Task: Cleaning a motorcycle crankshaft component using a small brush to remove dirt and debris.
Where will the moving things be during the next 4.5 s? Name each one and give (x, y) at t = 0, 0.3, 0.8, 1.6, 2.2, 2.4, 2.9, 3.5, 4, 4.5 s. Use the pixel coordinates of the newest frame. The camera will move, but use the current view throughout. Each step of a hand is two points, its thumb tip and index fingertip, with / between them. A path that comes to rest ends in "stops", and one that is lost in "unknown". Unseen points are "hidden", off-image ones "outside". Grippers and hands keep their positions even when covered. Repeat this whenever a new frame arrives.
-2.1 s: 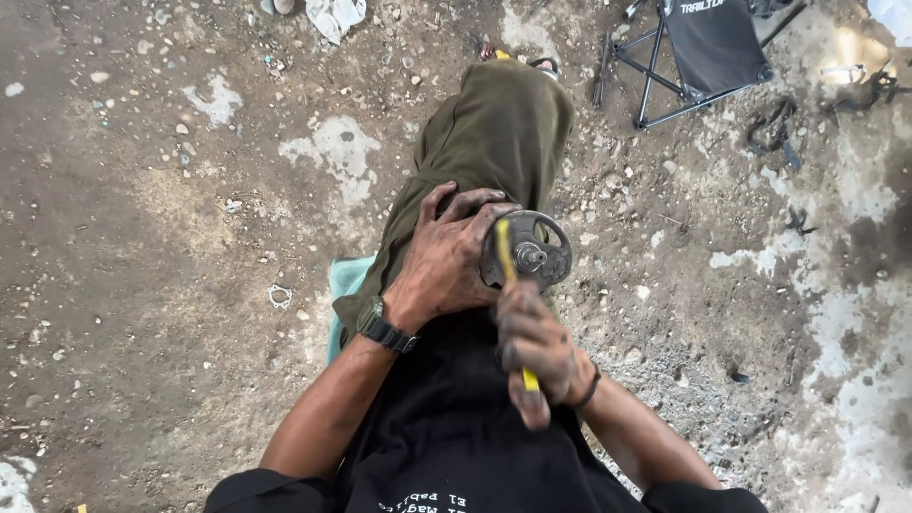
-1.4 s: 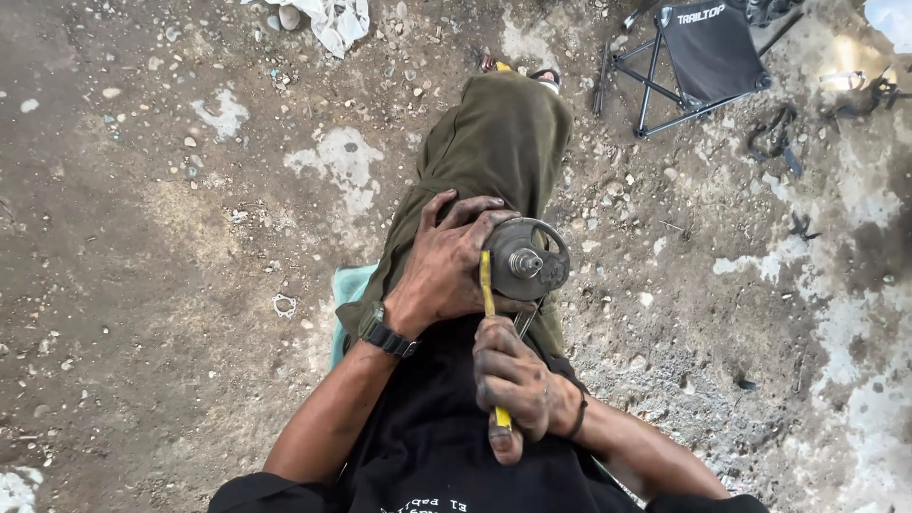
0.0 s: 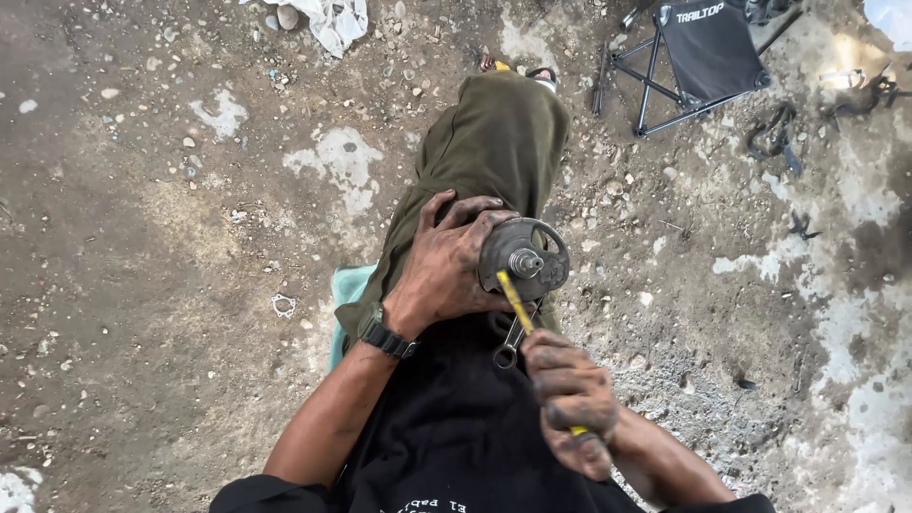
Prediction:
yellow toothbrush: (532, 335) (529, 303) (612, 280) (599, 209) (582, 226) (572, 226) (581, 204) (594, 190) (619, 225) (615, 241)
right hand: (591, 443)/(565, 425) (599, 398)/(564, 389) (746, 254)/(702, 286) (684, 123)/(658, 145) (645, 117)/(622, 157) (624, 119)/(601, 151) (630, 96)/(602, 138) (692, 91)/(651, 120) (771, 229)/(712, 242) (752, 210)/(713, 244)

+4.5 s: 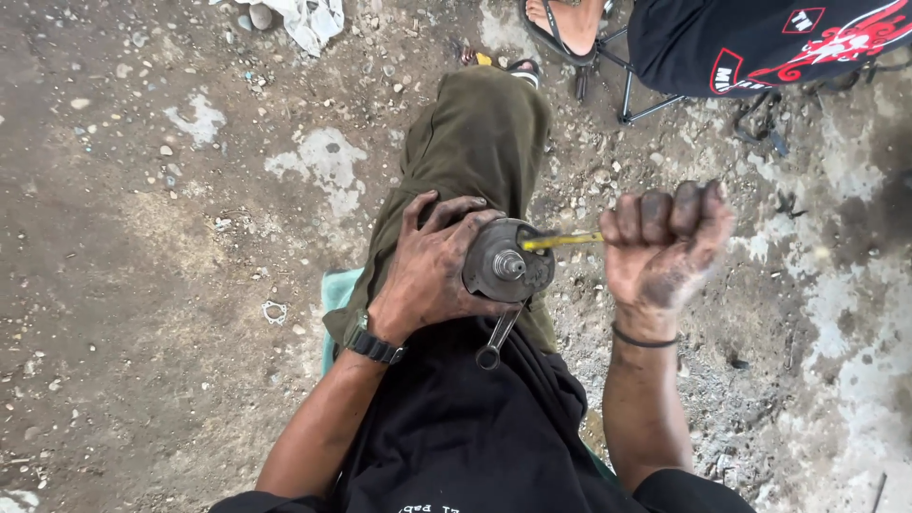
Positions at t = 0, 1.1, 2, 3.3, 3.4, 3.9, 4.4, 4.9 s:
yellow toothbrush: (600, 237) (621, 232) (610, 238) (613, 235) (601, 239) (574, 254) (570, 255) (582, 251)
right hand: (734, 201)/(697, 235) (736, 178)/(704, 206) (718, 174)/(691, 194) (732, 172)/(700, 190) (707, 174)/(675, 194) (674, 173)/(651, 196) (663, 176)/(641, 201) (676, 173)/(653, 198)

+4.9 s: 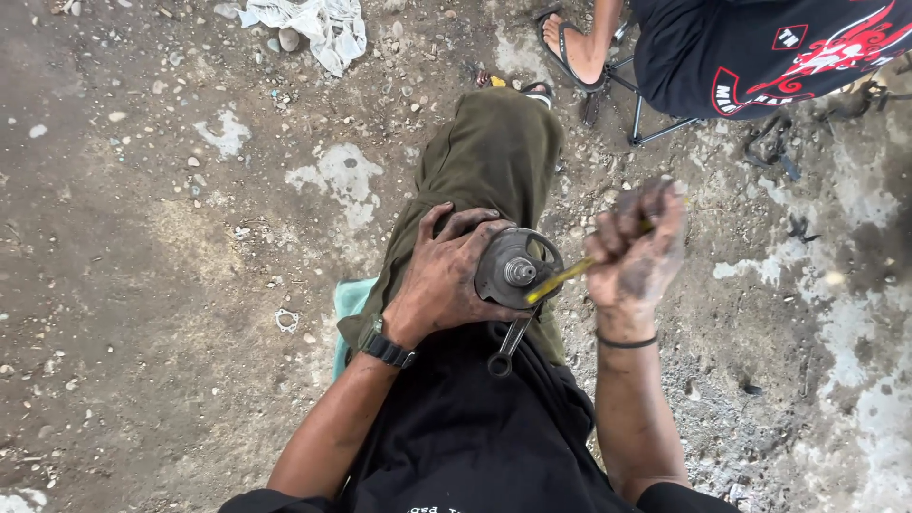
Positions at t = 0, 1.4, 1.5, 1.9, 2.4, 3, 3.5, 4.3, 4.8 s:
yellow toothbrush: (591, 262) (577, 266) (606, 252) (590, 254) (595, 252) (592, 247) (600, 249) (597, 247) (612, 237)
right hand: (682, 189)/(660, 212) (666, 205)/(646, 216) (713, 206)/(687, 209) (665, 192)/(635, 205) (630, 196)/(629, 195) (610, 214)/(623, 206) (606, 221)/(612, 240) (603, 223)/(605, 232) (615, 217)/(618, 224)

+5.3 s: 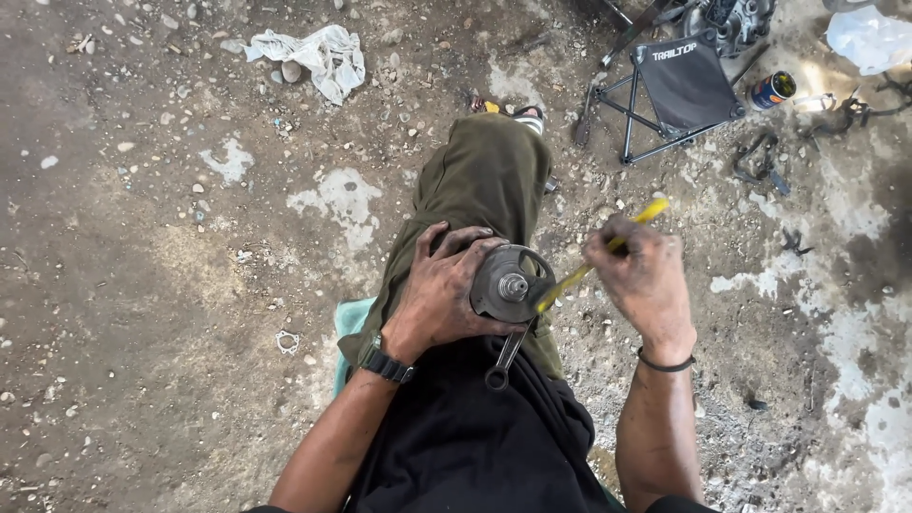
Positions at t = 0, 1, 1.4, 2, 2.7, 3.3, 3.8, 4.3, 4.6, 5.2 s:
yellow toothbrush: (593, 262) (575, 266) (592, 261) (575, 267) (569, 274) (571, 282) (596, 268) (592, 271) (597, 263) (590, 270)
right hand: (590, 244)/(594, 251) (575, 242)/(577, 250) (592, 238)/(594, 248) (580, 245)/(581, 255) (575, 248)/(576, 257) (584, 254)/(581, 265) (611, 239)/(604, 258) (611, 247)/(600, 262) (618, 245)/(606, 260) (605, 246)/(595, 264)

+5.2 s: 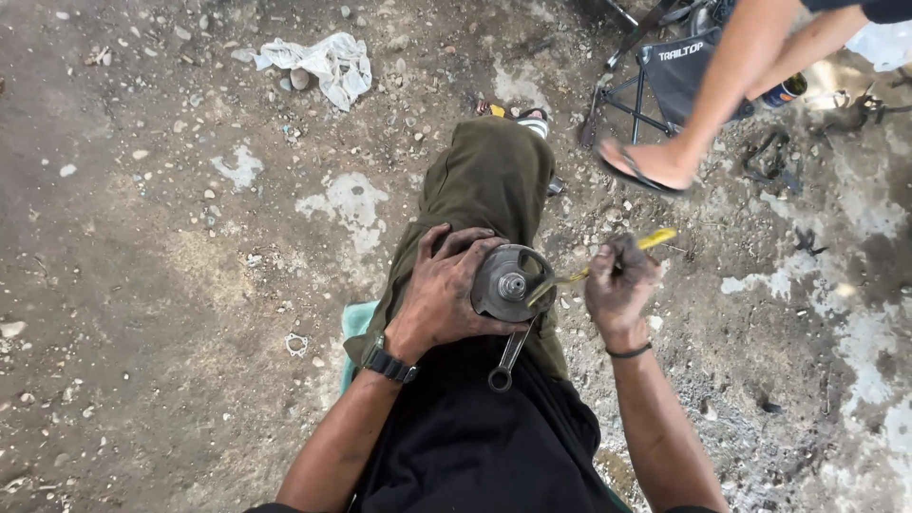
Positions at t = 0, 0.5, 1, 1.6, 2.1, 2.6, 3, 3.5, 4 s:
yellow toothbrush: (593, 269) (567, 282) (570, 274) (601, 258) (584, 269) (562, 286) (578, 276) (560, 285) (583, 273)
right hand: (607, 245)/(598, 263) (579, 253)/(577, 269) (580, 248)/(579, 265) (614, 232)/(610, 253) (598, 244)/(591, 259) (578, 253)/(573, 270) (595, 248)/(588, 267) (570, 258)/(570, 280) (597, 248)/(593, 265)

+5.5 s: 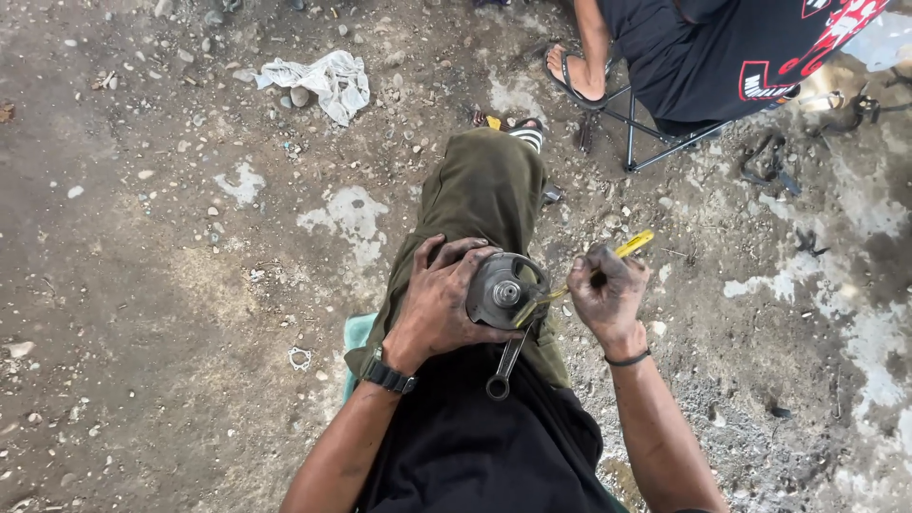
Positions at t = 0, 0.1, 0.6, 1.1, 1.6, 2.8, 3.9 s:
yellow toothbrush: (574, 286) (571, 284) (581, 277) (583, 274) (600, 264) (578, 276) (562, 290)
right hand: (586, 257)/(588, 279) (586, 260)/(588, 283) (594, 251)/(590, 270) (595, 250)/(591, 270) (612, 243)/(609, 261) (585, 255)/(585, 271) (568, 262)/(571, 275)

